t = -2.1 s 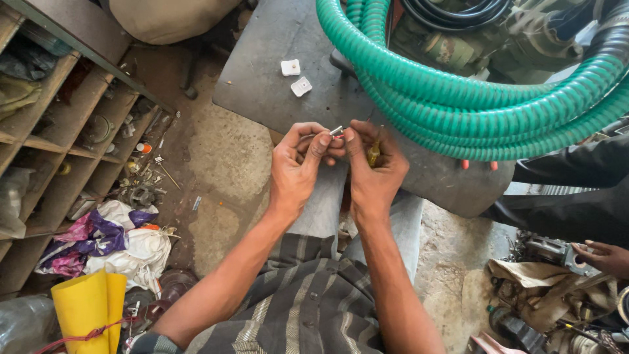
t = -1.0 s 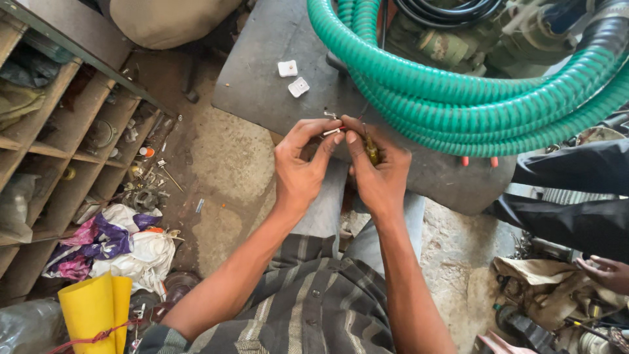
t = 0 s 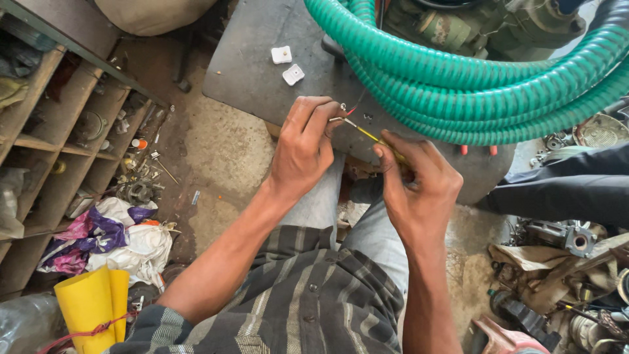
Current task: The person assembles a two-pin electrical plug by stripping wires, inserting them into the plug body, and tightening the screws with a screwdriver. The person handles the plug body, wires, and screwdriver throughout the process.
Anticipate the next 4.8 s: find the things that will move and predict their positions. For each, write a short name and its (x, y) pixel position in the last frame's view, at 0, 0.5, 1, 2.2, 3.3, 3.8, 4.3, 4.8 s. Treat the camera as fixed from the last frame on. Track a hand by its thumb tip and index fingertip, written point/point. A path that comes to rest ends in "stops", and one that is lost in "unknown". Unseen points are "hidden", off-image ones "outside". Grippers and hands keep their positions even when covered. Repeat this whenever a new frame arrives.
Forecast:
yellow screwdriver: (384, 147) (382, 145) (387, 150) (364, 143) (376, 126) (382, 129) (411, 167) (401, 159)
black cable with red and black wire ends: (356, 105) (357, 105) (359, 105) (353, 113) (349, 113) (365, 111) (373, 117) (370, 114)
metal plug pin: (336, 119) (340, 120) (342, 122) (342, 126) (335, 125) (347, 130) (355, 133) (354, 132)
left hand: (330, 123)/(337, 109) (332, 125)/(340, 108) (328, 128)/(340, 107) (329, 129)/(341, 112) (333, 132)/(348, 135) (351, 130)/(364, 135) (365, 130)/(373, 137) (361, 131)/(370, 137)
right hand: (380, 147)/(388, 131) (381, 147)/(389, 133) (379, 153)/(393, 145) (370, 140)/(374, 154) (353, 119)/(352, 119) (362, 127)/(362, 120) (406, 170)/(411, 157) (400, 165)/(405, 150)

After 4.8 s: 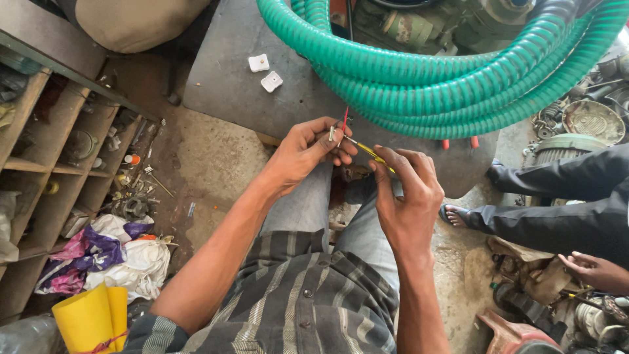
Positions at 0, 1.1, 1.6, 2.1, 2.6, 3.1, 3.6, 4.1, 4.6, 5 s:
yellow screwdriver: (377, 157) (369, 149) (367, 150) (380, 152) (373, 152) (381, 159) (387, 161) (355, 141) stops
left hand: (338, 132)/(349, 137) (340, 130)/(347, 133) (335, 128)/(343, 131) (333, 129)/(341, 131) (331, 135)/(345, 126) (339, 140)/(349, 145) (336, 139)/(345, 142) (327, 128)/(338, 128) (328, 132)/(342, 133) (316, 129)/(332, 125)
right hand: (377, 163)/(380, 148) (378, 160)/(382, 147) (368, 158)/(377, 149) (371, 148)/(379, 146) (368, 158)/(371, 142) (372, 157)/(376, 145) (365, 166)/(365, 148) (359, 154)/(358, 135) (363, 157)/(360, 139) (353, 149)/(352, 141)

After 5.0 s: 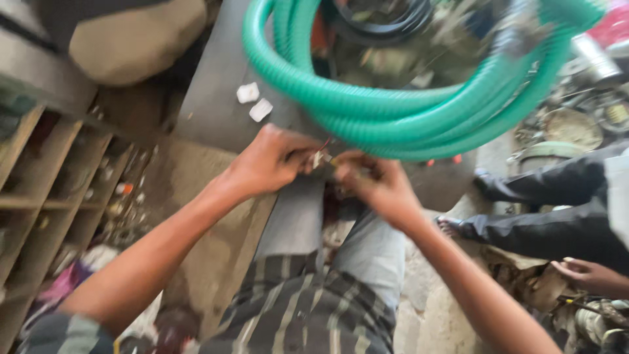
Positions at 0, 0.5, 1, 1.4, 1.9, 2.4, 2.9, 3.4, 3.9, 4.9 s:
yellow screwdriver: (339, 163) (335, 158) (333, 154) (342, 161) (353, 171) (348, 166) (346, 170) (375, 182) (374, 184) (339, 168)
left hand: (304, 154)/(319, 149) (312, 151)/(325, 146) (315, 153)/(325, 148) (306, 151)/(325, 142) (310, 157)/(323, 147) (328, 167)/(335, 171) (329, 168)/(333, 172) (324, 170)/(327, 172) (328, 167)/(330, 169) (304, 162)/(315, 157)
right hand: (341, 171)/(339, 163) (344, 161)/(340, 155) (350, 172)/(339, 150) (355, 170)/(343, 156) (344, 171)/(342, 156) (363, 179)/(357, 165) (366, 186)/(354, 173) (366, 192)/(352, 176) (365, 192)/(350, 172) (349, 176)/(340, 164)

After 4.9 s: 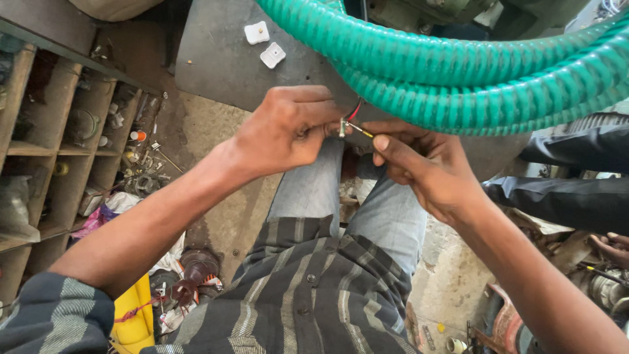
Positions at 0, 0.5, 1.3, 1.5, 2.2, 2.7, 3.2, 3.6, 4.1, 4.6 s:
yellow screwdriver: (367, 134) (359, 130) (361, 145) (322, 124) hidden hidden (338, 109) (343, 102) (342, 93) (337, 93)
white plug casing half: (272, 55) (272, 55) (272, 55) (272, 55) (274, 47) (283, 88) (290, 82) (289, 79) (280, 81) (287, 72)
black cable with red and black wire ends: (356, 109) (356, 109) (319, 91) (319, 82) (335, 85) (322, 66) (326, 59) (327, 59) (317, 61) (325, 61)
metal plug pin: (342, 128) (341, 128) (308, 109) (306, 106) (317, 101) (284, 79) (283, 73) (287, 81) (276, 78) (280, 70)
left hand: (324, 126)/(339, 121) (340, 130)/(341, 130) (314, 114)/(317, 120) (310, 110)/(309, 108) (277, 50)/(275, 34) (292, 90)/(292, 76) (295, 80)/(305, 57) (300, 85)/(299, 80) (290, 84)/(288, 73) (285, 80)/(297, 61)
right hand: (379, 145)/(367, 129) (386, 154)/(370, 132) (340, 138)/(339, 122) (329, 115)/(309, 90) (332, 97)/(329, 83) (302, 88)/(303, 72) (303, 80)/(300, 66) (301, 83)/(304, 77) (291, 80)/(327, 39) (301, 76)/(333, 30)

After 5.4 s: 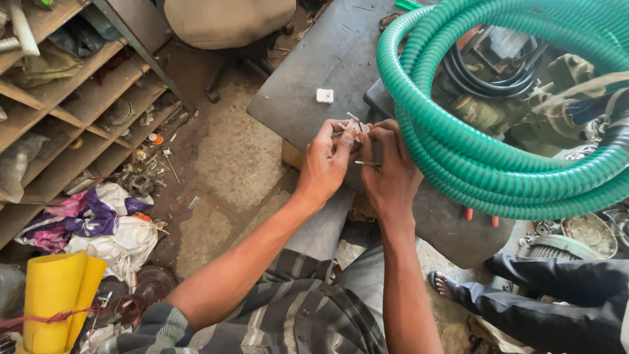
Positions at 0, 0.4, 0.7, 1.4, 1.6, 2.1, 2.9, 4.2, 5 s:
yellow screwdriver: (371, 164) (376, 161) (367, 162) (368, 153) (353, 153) (363, 145) (363, 142) (367, 141) (376, 149)
white plug casing half: (354, 131) (356, 124) (344, 121) (343, 116) (336, 120) (335, 118) (337, 123) (332, 122) (334, 116)
metal plug pin: (353, 118) (345, 122) (342, 120) (340, 118) (336, 120) (335, 118) (337, 115) (334, 118) (334, 119)
left hand: (352, 132)/(355, 131) (349, 129)/(351, 125) (350, 126)/(351, 123) (346, 124)/(344, 113) (341, 124)/(338, 115) (340, 123)/(339, 110) (339, 120)/(341, 110) (338, 124)/(337, 114) (333, 125)/(335, 105)
right hand: (363, 136)/(372, 136) (358, 135)/(368, 129) (356, 135)/(357, 117) (354, 120)/(358, 111) (347, 127)/(340, 102) (348, 124)/(348, 101) (357, 126)/(343, 94) (353, 119)/(342, 108) (344, 119)/(355, 118)

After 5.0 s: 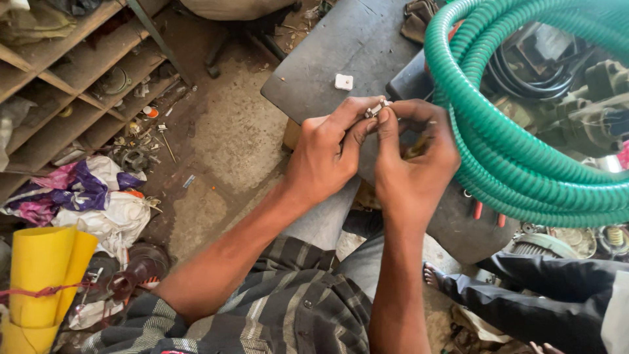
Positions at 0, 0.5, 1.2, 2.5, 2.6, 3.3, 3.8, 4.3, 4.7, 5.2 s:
yellow screwdriver: (417, 147) (405, 146) (390, 146) (373, 153) (372, 152) (378, 161) (401, 142) (395, 138) (389, 136) hidden
white plug casing half: (378, 109) (371, 94) (371, 110) (379, 111) (379, 111) (379, 113) (375, 109) (375, 107) (373, 112) (381, 113)
black cable with red and black wire ends: (404, 126) (403, 116) (375, 120) (398, 123) (398, 123) (382, 131) (385, 129) (389, 127) (391, 125) (401, 123)
metal plug pin: (374, 111) (367, 97) (373, 107) (374, 107) (374, 107) hidden hidden hidden (378, 103) (387, 100)
left hand: (370, 118)/(376, 97) (371, 104)/(380, 94) (365, 95)/(371, 104) (360, 101)/(371, 104) (361, 102)/(371, 105) (370, 106)/(374, 112) (376, 104)/(379, 104) (371, 104)/(376, 105) (364, 107)/(378, 101) (363, 128)/(356, 113)
right hand: (385, 112)/(397, 112) (386, 101)/(391, 93) (381, 119)/(383, 103) (369, 130)/(378, 112) (369, 130)/(376, 113) (376, 128)/(387, 119) (385, 111)/(389, 93) (384, 112)/(389, 94) (380, 109)/(384, 104) (391, 109)/(388, 103)

